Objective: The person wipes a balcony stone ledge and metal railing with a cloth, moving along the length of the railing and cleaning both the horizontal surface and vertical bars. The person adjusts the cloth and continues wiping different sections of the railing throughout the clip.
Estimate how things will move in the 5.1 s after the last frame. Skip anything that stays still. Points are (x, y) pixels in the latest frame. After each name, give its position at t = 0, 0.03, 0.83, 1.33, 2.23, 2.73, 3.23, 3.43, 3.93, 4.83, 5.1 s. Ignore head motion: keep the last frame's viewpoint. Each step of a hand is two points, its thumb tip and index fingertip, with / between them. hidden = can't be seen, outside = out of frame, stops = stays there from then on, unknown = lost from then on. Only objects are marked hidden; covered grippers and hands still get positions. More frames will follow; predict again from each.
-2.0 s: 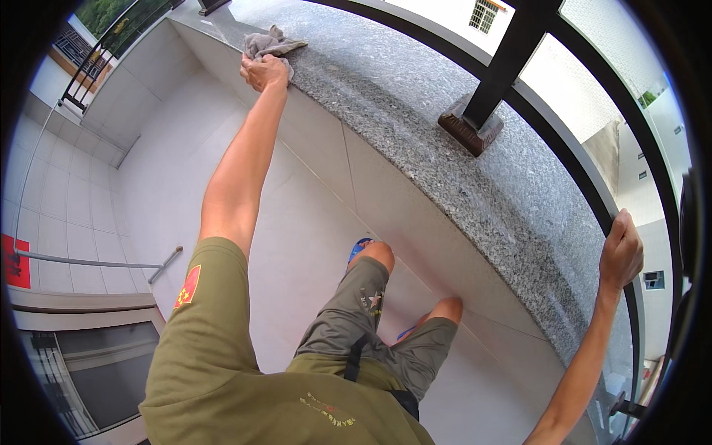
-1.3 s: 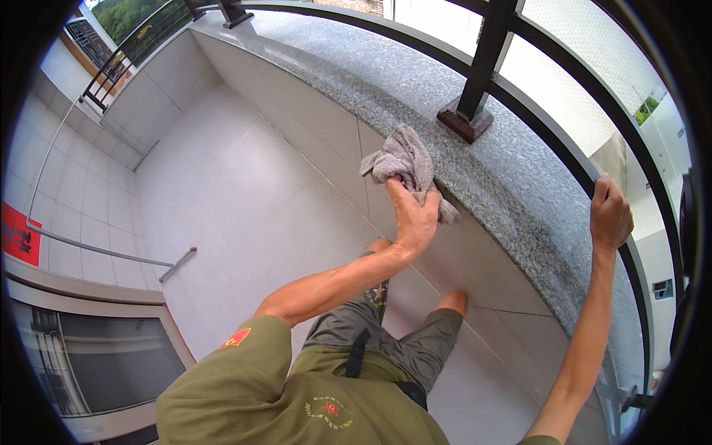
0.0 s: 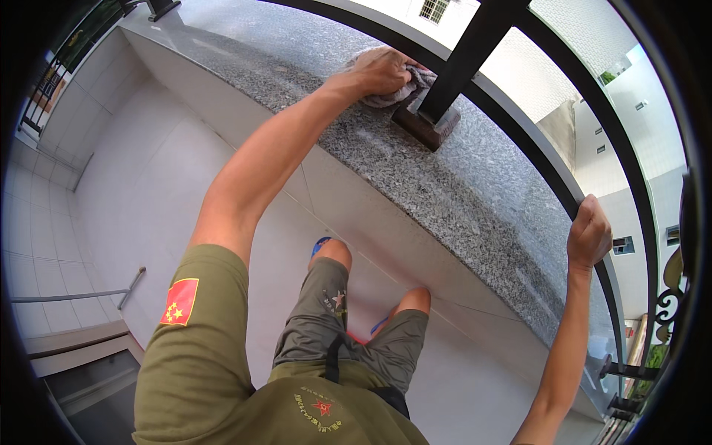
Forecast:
grey cleaning cloth: (398, 85) (396, 86) (342, 65) (354, 126) (506, 218) (586, 341) (583, 278) (529, 190) (510, 203) (621, 274) hidden
left hand: (403, 74)/(406, 71) (402, 79)/(408, 76) (361, 41)/(349, 38) (345, 134)/(351, 107) (394, 125)/(406, 120) (347, 113)/(363, 111) (361, 119)/(382, 114) (378, 118)/(396, 112) (385, 127)/(392, 122) (286, 271)/(285, 255) (273, 348)/(277, 350)
right hand: (593, 195)/(584, 211) (593, 195)/(584, 211) (587, 190)/(579, 206) (579, 180)/(571, 199) (468, 217)/(491, 190) (589, 346)/(599, 342) (600, 256)/(609, 257) (538, 161)/(542, 161) (516, 247)/(524, 204) (631, 322)/(667, 255) unknown

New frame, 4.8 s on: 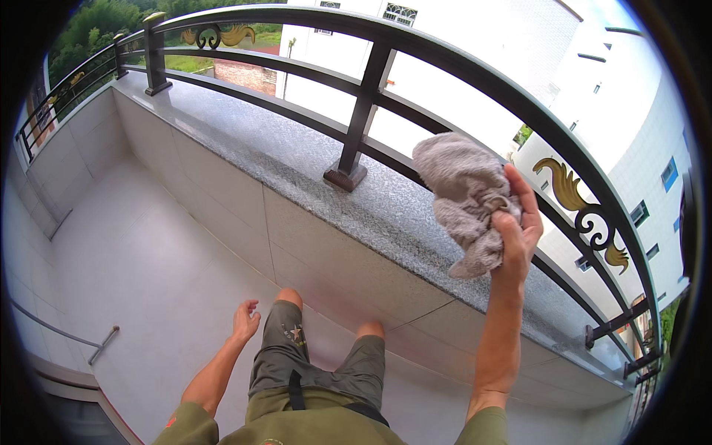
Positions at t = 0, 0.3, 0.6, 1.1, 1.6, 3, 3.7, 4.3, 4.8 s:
grey cleaning cloth: (467, 195) (586, 125) (472, 77) (395, 36) (543, 125) hidden (403, 30) (492, 84) (304, 12)
red plastic stool: hidden hidden hidden hidden hidden (229, 320) (233, 312) (214, 283) hidden
left hand: (257, 314)/(256, 301) (247, 400)/(252, 403) (254, 375)/(261, 376) (249, 367)/(249, 367) (268, 348)/(267, 350) (198, 308)/(199, 313) (216, 257)/(217, 261) (194, 246)/(193, 251) (179, 247)/(181, 250)
right hand: (498, 216)/(505, 169) (586, 134)/(598, 120) (464, 50)/(472, 52) (405, 36)/(411, 23) (550, 107)/(552, 101) (429, 26)/(437, 36) (388, 10)/(393, 27) (482, 52)/(504, 61) outside/(309, 5)

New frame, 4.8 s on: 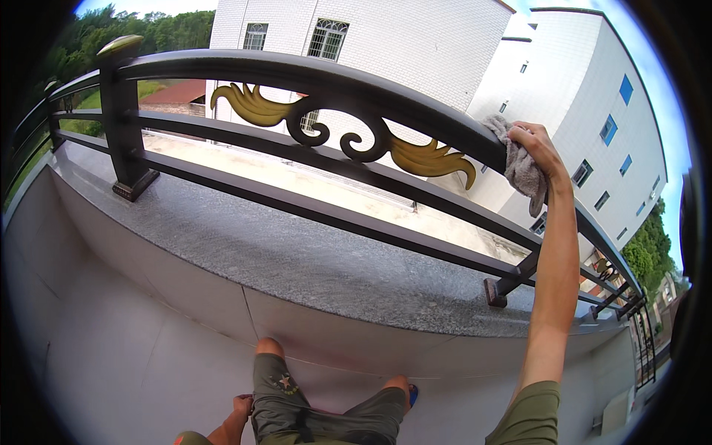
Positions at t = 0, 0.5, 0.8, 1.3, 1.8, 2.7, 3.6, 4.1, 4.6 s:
grey cleaning cloth: (521, 161) (243, 74) (417, 116) (574, 216) (293, 87) (568, 200) (578, 240) (497, 217) (538, 224)
left hand: (253, 394)/(255, 394) (249, 348)/(250, 335) (232, 242)/(241, 230) (251, 246)/(242, 230) (256, 247)/(245, 232) (244, 244)/(240, 232) (231, 240)/(228, 228) stops
right hand: (509, 129)/(511, 141) (230, 58)/(247, 53) (418, 90)/(417, 94) (580, 188)/(576, 192) (270, 63)/(275, 53) (562, 205)/(580, 195) (580, 231)/(590, 236) (495, 205)/(502, 197) (540, 218)/(537, 212)

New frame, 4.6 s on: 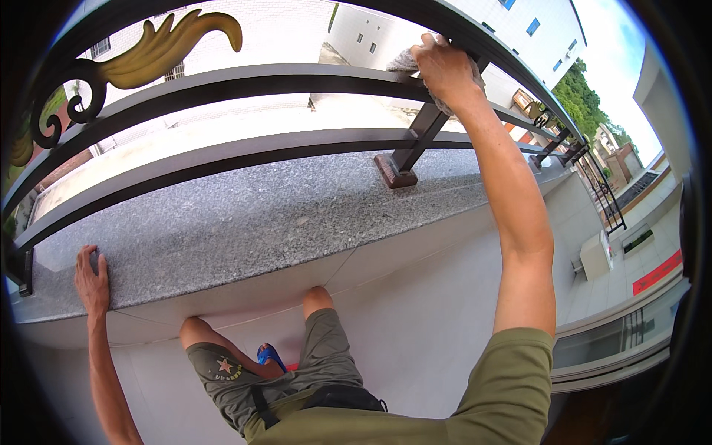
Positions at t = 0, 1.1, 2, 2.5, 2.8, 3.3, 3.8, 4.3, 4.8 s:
grey cleaning cloth: (428, 69) (428, 108) (364, 148) (120, 200) (351, 141) (350, 178) (336, 157) (113, 240) (360, 136)
right hand: (429, 60)/(422, 55) (433, 87)/(435, 73) (374, 126)/(369, 114) (125, 190)/(124, 180) (377, 138)/(369, 115) (375, 170)/(383, 156) (367, 145)/(344, 126) (125, 198)/(112, 208) (357, 107)/(358, 116)

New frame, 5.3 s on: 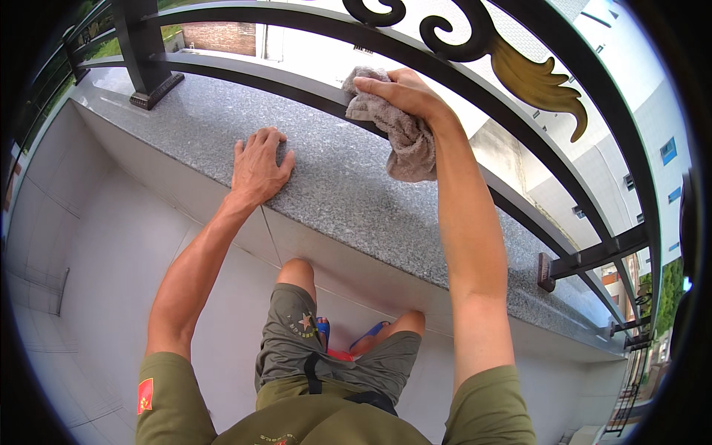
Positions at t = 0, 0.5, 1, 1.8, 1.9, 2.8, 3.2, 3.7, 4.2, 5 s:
grey cleaning cloth: (395, 125) (477, 190) (556, 159) (489, 109) (488, 109) (508, 141) (526, 152) (530, 165) (543, 191) (528, 174)
right hand: (353, 86)/(375, 92) (489, 197)/(501, 182) (579, 137)/(597, 131) (498, 88)/(491, 70) (507, 92)/(502, 71) (528, 132)/(527, 98) (544, 150)/(553, 124) (548, 159)/(554, 138) (587, 185)/(598, 158) (559, 142)/(576, 136)

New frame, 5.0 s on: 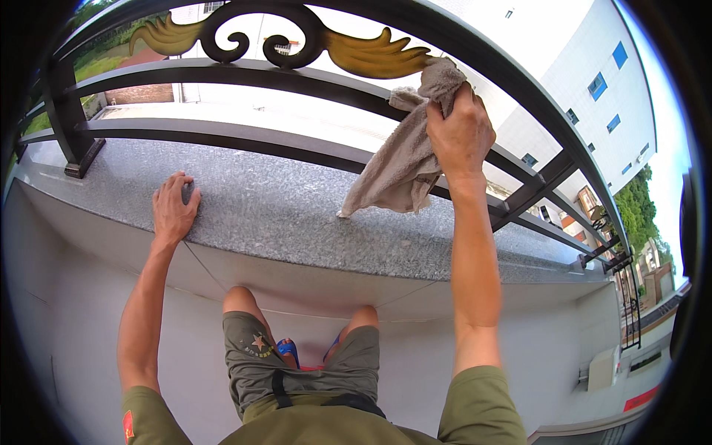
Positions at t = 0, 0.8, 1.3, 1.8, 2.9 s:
grey cleaning cloth: (412, 145) (395, 168) (323, 213) (257, 82) (215, 104)
left hand: (195, 193)/(187, 181) (205, 190)/(205, 176) (290, 143)/(294, 167) (271, 43)/(264, 23) (209, 112)/(178, 73)
right hand: (435, 104)/(452, 93) (395, 172)/(405, 155) (405, 167)/(383, 149) (535, 56)/(533, 60) (529, 60)/(524, 72)

